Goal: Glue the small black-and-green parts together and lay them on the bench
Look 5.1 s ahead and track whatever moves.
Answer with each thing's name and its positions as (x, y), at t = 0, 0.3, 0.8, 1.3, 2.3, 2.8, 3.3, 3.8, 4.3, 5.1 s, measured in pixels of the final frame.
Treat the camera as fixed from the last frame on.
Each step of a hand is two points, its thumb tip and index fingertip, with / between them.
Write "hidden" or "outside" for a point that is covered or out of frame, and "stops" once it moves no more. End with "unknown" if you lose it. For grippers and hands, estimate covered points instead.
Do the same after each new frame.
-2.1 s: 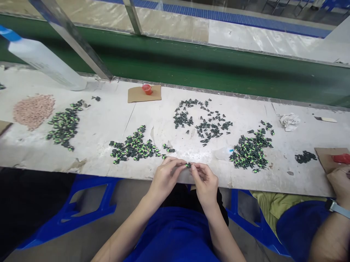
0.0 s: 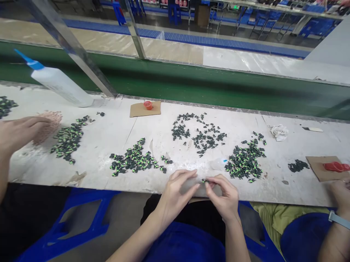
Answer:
small glue bottle with blue tip: (218, 164) (218, 164) (220, 170) (208, 176) (198, 171) (199, 172) (198, 171) (198, 172) (200, 172) (213, 165)
small black-and-green part: (169, 162) (172, 165) (176, 169) (180, 174) stops
left hand: (193, 182)/(196, 172) (170, 164)/(175, 162) (182, 171)/(186, 171) (177, 174)/(179, 173) (177, 175)/(178, 174) (177, 174)/(178, 174) (177, 174)/(178, 174) (177, 174)/(178, 174) (177, 174)/(178, 175) (185, 148)/(189, 150)
right hand: (209, 181)/(206, 180) (231, 171)/(234, 166) (211, 171)/(219, 168) (202, 175)/(202, 173) (195, 170)/(194, 173) (195, 169)/(194, 173) (195, 170)/(194, 173) (195, 170)/(194, 174) (196, 170)/(196, 175) (203, 179)/(219, 177)

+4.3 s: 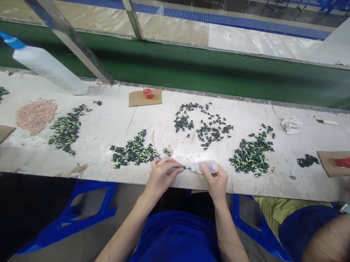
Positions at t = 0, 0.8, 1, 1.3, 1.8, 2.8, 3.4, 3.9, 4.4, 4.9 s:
small glue bottle with blue tip: (205, 167) (220, 160) stops
small black-and-green part: (183, 168) (184, 170) (184, 170) (184, 171) (184, 171) (196, 182) (198, 182) (200, 179) (206, 178) hidden
small black piece: hidden (188, 139) (200, 164) (191, 165) (186, 170) (197, 182) (201, 183) (202, 180) (208, 179) hidden
left hand: (181, 168)/(182, 169) (189, 142)/(193, 144) (197, 161)/(198, 161) (188, 168)/(190, 166) (180, 169)/(185, 170) (194, 184)/(197, 181) (198, 183)/(196, 172) (192, 176)/(200, 161) (194, 179)/(204, 169) (169, 153)/(167, 156)
right hand: (201, 164)/(201, 169) (209, 174)/(226, 173) (195, 175)/(204, 168) (193, 168)/(192, 168) (188, 172)/(186, 173) (199, 184)/(197, 190) (202, 184)/(208, 187) (201, 183)/(206, 176) (210, 181)/(214, 175) (216, 165)/(227, 154)

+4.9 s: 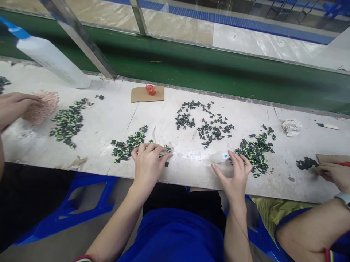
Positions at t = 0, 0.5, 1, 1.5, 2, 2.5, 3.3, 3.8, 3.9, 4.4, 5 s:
small glue bottle with blue tip: (220, 158) (219, 162) (210, 164) (208, 163) (208, 163) (209, 164) (209, 164) (225, 157) (224, 159) (216, 156) (214, 154)
small black-and-green part: (168, 150) (187, 162) (187, 164) (188, 164) (188, 163) (188, 164) (188, 163) (187, 164) (187, 164) hidden hidden
left hand: (170, 150)/(168, 153) (183, 162)/(185, 163) (184, 164)/(184, 161) (184, 164)/(184, 162) (185, 164)/(184, 163) (184, 164)/(183, 163) (185, 163)/(184, 163) (189, 158)/(190, 157) (193, 152)/(195, 153) (198, 145)/(200, 147) (188, 168)/(191, 165)
right hand: (216, 163)/(227, 153) (214, 167)/(217, 160) (209, 160)/(208, 166) (208, 161)/(206, 165) (208, 160)/(205, 165) (209, 160)/(208, 167) (209, 160)/(207, 167) (219, 161)/(228, 159) (215, 161)/(228, 157) (208, 156)/(223, 148) (198, 170)/(194, 170)

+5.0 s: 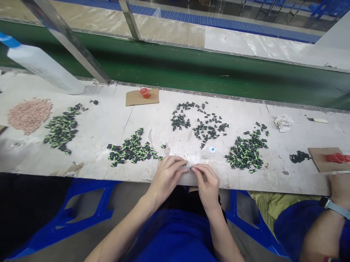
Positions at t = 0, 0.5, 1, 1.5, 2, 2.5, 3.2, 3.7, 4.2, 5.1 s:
small glue bottle with blue tip: (210, 152) (210, 152) (210, 152) (210, 152) (210, 152) (210, 152) (210, 159) (209, 164) stops
small black-and-green part: hidden (186, 166) (190, 169) (192, 171) (193, 173) (241, 164) hidden hidden hidden hidden
small black-and-green part: (164, 146) (164, 146) (164, 146) (164, 146) (164, 146) (171, 152) (183, 161) (185, 164) stops
left hand: (185, 167)/(188, 163) (182, 164)/(186, 165) (186, 171)/(190, 169) (189, 173)/(191, 172) (192, 175)/(195, 174) (178, 154)/(181, 147) (180, 160)/(184, 161) (182, 164)/(184, 160) stops
right hand: (195, 168)/(191, 169) (190, 167)/(187, 166) (193, 172)/(190, 171) (196, 175)/(191, 174) (195, 176)/(195, 172) (233, 166)/(242, 157) (203, 163)/(209, 157) (206, 160)/(205, 163) stops

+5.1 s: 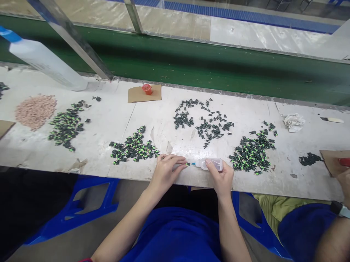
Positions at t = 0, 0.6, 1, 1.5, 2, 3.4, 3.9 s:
small glue bottle with blue tip: (209, 164) (209, 165) (220, 163) (219, 156) (217, 161) stops
small black-and-green part: (188, 164) (188, 164) (188, 164) hidden hidden (190, 173) (193, 176)
small black piece: hidden hidden hidden hidden (204, 159) (192, 172) (194, 175)
left hand: (185, 164)/(185, 162) (185, 164)/(185, 162) (185, 165)/(185, 162) (200, 148)/(201, 147) (201, 158)/(203, 160) (186, 169)/(191, 173) (191, 177)/(194, 175)
right hand: (207, 160)/(206, 166) (206, 161)/(205, 165) (217, 160)/(216, 160) (212, 160)/(226, 155) (204, 179)/(211, 173) (193, 175)/(190, 174) (196, 179)/(196, 176)

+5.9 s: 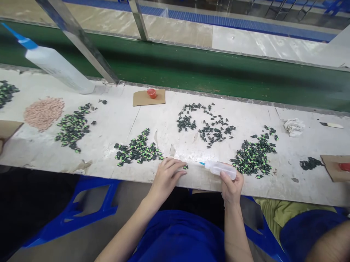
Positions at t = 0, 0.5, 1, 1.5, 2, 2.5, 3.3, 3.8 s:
small glue bottle with blue tip: (221, 170) (207, 168) (206, 167) (206, 168) (208, 167) (207, 168) (196, 155) (195, 155)
right hand: (219, 169)/(216, 167) (205, 165)/(204, 170) (205, 165)/(204, 171) (205, 165)/(204, 172) (207, 164)/(205, 170) (206, 165)/(205, 172) (191, 162)/(200, 156) (230, 138)/(227, 139)

